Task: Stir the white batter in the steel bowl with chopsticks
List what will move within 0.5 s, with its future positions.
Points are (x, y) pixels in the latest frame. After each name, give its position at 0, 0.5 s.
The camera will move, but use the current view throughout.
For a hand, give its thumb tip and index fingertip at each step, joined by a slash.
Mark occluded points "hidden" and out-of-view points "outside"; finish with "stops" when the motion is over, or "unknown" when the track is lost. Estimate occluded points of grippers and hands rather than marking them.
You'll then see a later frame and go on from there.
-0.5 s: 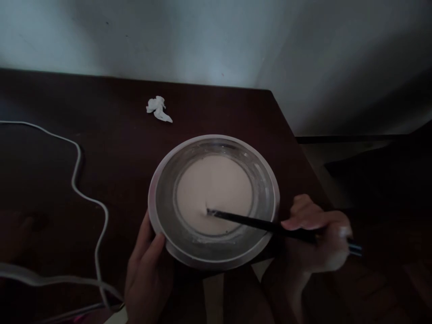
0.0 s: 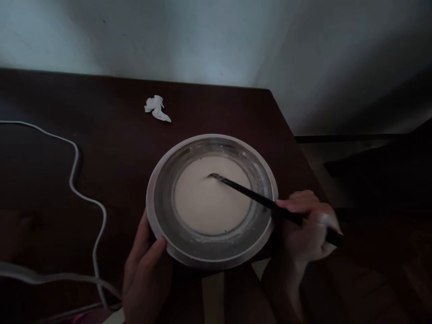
black chopsticks: (275, 207) (279, 228)
left hand: (167, 225)/(172, 208) (175, 241)/(170, 221)
right hand: (323, 217)/(296, 218) (325, 231)/(291, 228)

